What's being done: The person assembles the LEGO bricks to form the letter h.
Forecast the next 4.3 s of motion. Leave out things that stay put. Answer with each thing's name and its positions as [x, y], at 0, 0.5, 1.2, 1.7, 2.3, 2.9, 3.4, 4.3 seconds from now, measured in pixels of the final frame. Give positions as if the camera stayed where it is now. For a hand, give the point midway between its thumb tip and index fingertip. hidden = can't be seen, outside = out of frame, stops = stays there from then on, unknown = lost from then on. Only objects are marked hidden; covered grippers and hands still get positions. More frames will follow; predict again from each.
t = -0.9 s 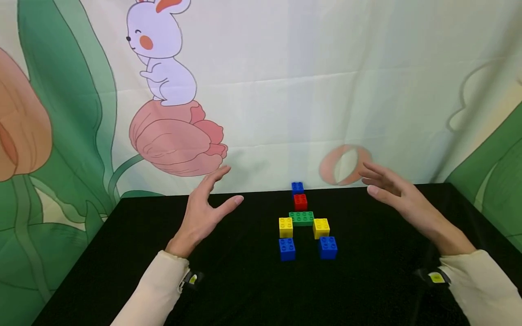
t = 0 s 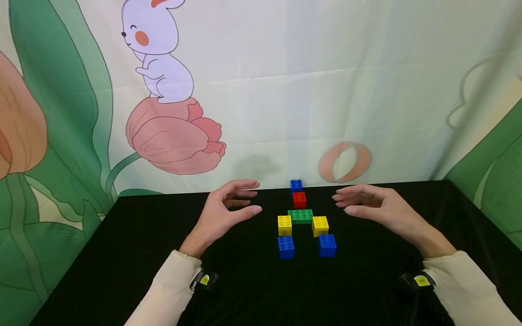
blue square LEGO brick: [327, 245] [327, 245] [327, 245] [327, 245] [326, 244] [326, 245] [327, 241] [305, 229]
left hand: [259, 192] [269, 206] [277, 223] [280, 231] [280, 235] stops
right hand: [337, 197] [330, 209] [325, 222] [326, 227] [327, 230] [327, 232] [327, 228] [307, 219]

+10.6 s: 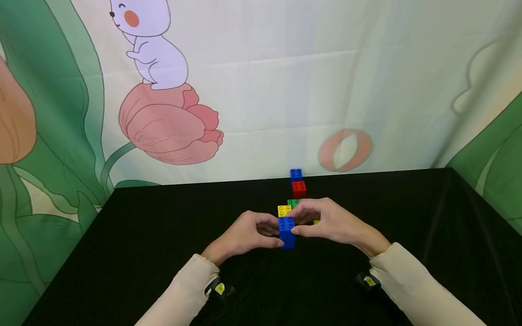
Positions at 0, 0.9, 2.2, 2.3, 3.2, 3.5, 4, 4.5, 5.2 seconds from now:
blue square LEGO brick: [286, 228] [286, 227] [270, 204] [268, 203] [254, 192] [251, 190] [249, 191] stops
blue square LEGO brick: [287, 244] [287, 243] [272, 222] [271, 220] [257, 207] [254, 206] [252, 207] stops
left hand: [281, 229] [281, 228] [267, 210] [265, 208] [253, 196] [250, 194] [249, 194] stops
right hand: [289, 219] [290, 216] [309, 198] [311, 198] [319, 200] [320, 202] [320, 203] stops

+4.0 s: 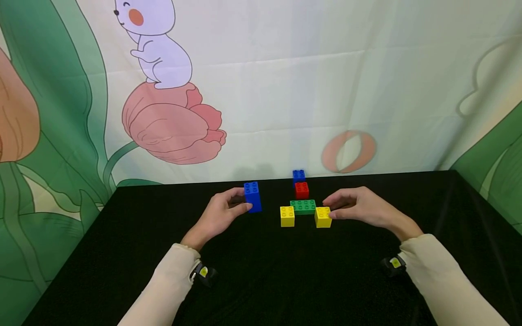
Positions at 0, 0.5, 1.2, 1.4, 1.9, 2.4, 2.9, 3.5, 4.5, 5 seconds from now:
left hand: [251, 195] [250, 196] [248, 197] [248, 197] [247, 197] [248, 196] [247, 196] [244, 186] [274, 190] [280, 197]

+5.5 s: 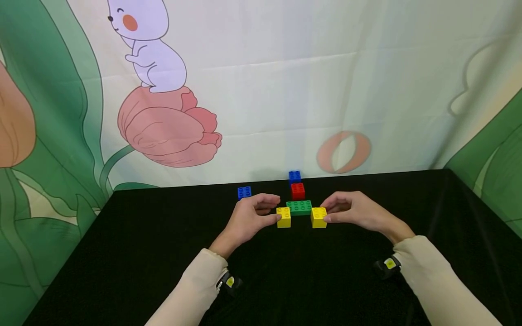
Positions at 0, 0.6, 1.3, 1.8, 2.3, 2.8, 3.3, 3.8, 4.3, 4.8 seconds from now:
yellow square LEGO brick: [284, 217] [284, 217] [283, 217] [283, 216] [287, 213] [290, 208] [298, 203] [309, 200] [316, 201] [319, 204]
left hand: [278, 205] [279, 209] [279, 210] [279, 210] [282, 206] [285, 203] [292, 197] [301, 195] [308, 195] [311, 197]

